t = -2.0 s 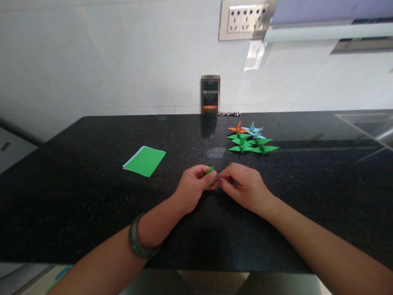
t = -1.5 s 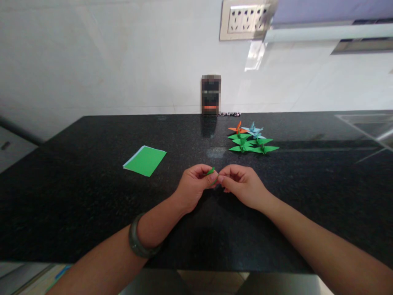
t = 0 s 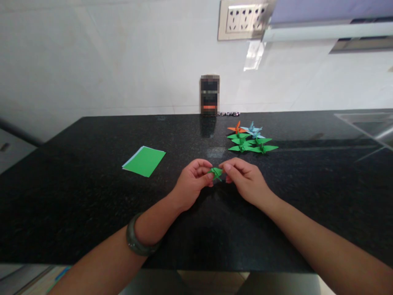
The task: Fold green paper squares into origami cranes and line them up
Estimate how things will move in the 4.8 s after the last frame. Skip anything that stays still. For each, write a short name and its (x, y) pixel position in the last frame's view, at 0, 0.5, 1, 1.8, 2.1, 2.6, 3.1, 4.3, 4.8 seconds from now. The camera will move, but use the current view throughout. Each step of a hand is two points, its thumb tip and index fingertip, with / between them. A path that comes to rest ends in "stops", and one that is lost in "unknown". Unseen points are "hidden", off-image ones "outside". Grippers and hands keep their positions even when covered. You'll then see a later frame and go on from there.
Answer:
green origami crane: (217, 172) (218, 177) (219, 173) (220, 171) (220, 171) (222, 168) (257, 150) (244, 156) (243, 155)
left hand: (218, 176)/(211, 168) (220, 178)/(216, 175) (218, 172)/(218, 179) (215, 171)/(217, 178) (214, 170)/(217, 178) (209, 167)/(211, 173) (202, 161)/(203, 166) (204, 161)/(205, 168) (208, 161)/(208, 166)
right hand: (224, 167)/(220, 171) (218, 177)/(223, 183) (222, 174)/(224, 177) (224, 173)/(224, 175) (224, 173)/(225, 175) (226, 170)/(226, 170) (262, 153)/(266, 156) (252, 155)/(257, 163) (253, 153)/(260, 163)

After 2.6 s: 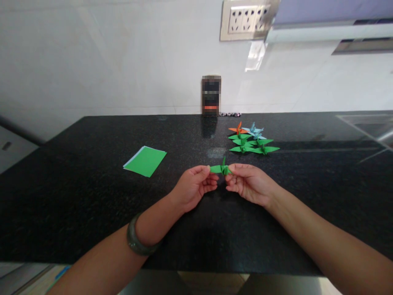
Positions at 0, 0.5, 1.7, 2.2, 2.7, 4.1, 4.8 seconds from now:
green origami crane: (223, 169) (258, 151) (245, 157) stops
left hand: (210, 168)/(213, 173) (203, 161)/(204, 167) (205, 162)/(206, 168) (209, 162)/(209, 166) (186, 146)/(182, 149) (154, 167)/(148, 169) (149, 170)/(146, 167)
right hand: (227, 171)/(228, 171) (264, 154)/(268, 157) (253, 156)/(258, 164) (255, 154)/(262, 164) (280, 144)/(284, 158) (228, 178)/(230, 178) (228, 177)/(228, 176)

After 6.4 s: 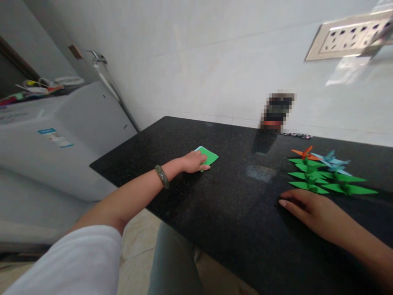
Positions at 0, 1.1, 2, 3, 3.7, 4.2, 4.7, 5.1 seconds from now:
green paper square: (206, 157) (206, 157) (204, 158) (207, 151) (216, 156) (216, 156) (217, 157) (218, 162)
bunch of green and yellow paper sheets: hidden hidden hidden (206, 151) (215, 156) (216, 157) (216, 158) (217, 162)
left hand: (209, 168)/(203, 165) (201, 167)/(198, 155) (200, 160)/(190, 154) (197, 148)/(194, 153) (208, 152)/(204, 157) (206, 151)/(205, 156) (216, 155)/(215, 148) (220, 168)/(211, 150)
right hand: (282, 203)/(279, 201) (209, 156)/(216, 155) (215, 161)/(220, 158) (224, 150)/(221, 155) (230, 146)/(228, 153) (227, 151)/(229, 157) (227, 153)/(227, 158) (223, 152)/(224, 157)

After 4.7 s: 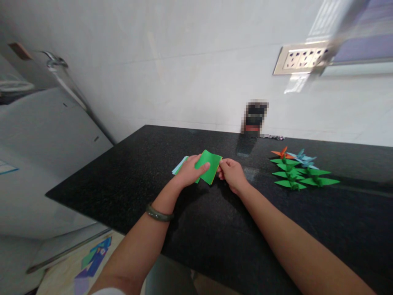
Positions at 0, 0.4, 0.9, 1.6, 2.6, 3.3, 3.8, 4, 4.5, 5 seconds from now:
green paper square: (208, 166) (209, 171) (211, 172) (187, 152) (268, 178) (257, 176) (264, 185) stops
bunch of green and yellow paper sheets: (208, 167) (209, 172) (211, 173) (197, 171) stops
left hand: (209, 165)/(206, 157) (213, 178)/(202, 160) (212, 174)/(201, 168) (180, 146)/(179, 151) (237, 159)/(242, 172) (248, 171)/(252, 169) (268, 184)/(260, 182) (264, 181)/(258, 183) (264, 181)/(258, 183) (260, 179)/(254, 183)
right hand: (219, 162)/(219, 167) (216, 162)/(216, 166) (213, 162)/(211, 166) (212, 162)/(211, 166) (285, 185)/(282, 181) (275, 190)/(272, 189) (274, 184)/(280, 190) (278, 180)/(279, 178) (278, 180)/(276, 187) (277, 179)/(275, 187)

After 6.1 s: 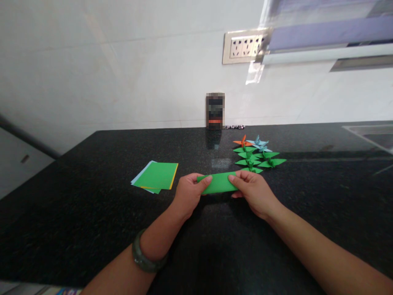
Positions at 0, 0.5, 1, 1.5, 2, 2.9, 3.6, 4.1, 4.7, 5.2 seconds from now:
green paper square: (217, 183) (218, 183) (217, 183) (217, 183) (221, 195) (223, 184) (219, 195) (221, 194) (221, 197) (214, 184)
left hand: (213, 176)/(210, 182) (213, 177)/(211, 182) (212, 177)/(211, 181) (213, 177)/(211, 182) (218, 188)/(220, 190) (220, 184)/(218, 188) (222, 188)/(220, 192) (219, 186)/(218, 189) (215, 180)/(213, 184) (217, 180)/(220, 182)
right hand: (227, 176)/(229, 182) (227, 176)/(229, 182) (226, 176)/(228, 182) (226, 176)/(228, 182) (228, 183)/(225, 188) (228, 175)/(230, 179) (225, 191)/(222, 195) (226, 189)/(223, 194) (226, 187)/(224, 186) (226, 182)/(224, 189)

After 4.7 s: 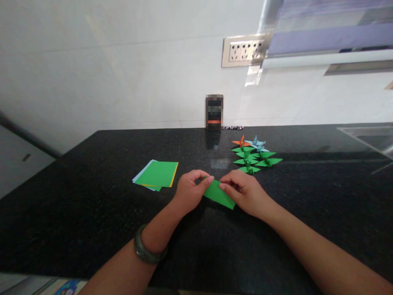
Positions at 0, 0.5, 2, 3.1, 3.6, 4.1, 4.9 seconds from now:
green paper square: (219, 193) (212, 181) (211, 181) (214, 188) (216, 188) (218, 191) (220, 193)
left hand: (213, 178)/(211, 181) (215, 178)/(218, 179) (213, 175)/(217, 174) (218, 181)/(218, 182) (219, 183)/(221, 185) (220, 186)/(222, 187) (220, 187)/(222, 191)
right hand: (223, 184)/(221, 184) (223, 180)/(221, 186) (217, 189)/(218, 192) (218, 183)/(219, 186) (219, 180)/(221, 184) (217, 180)/(218, 183) (218, 182)/(221, 186)

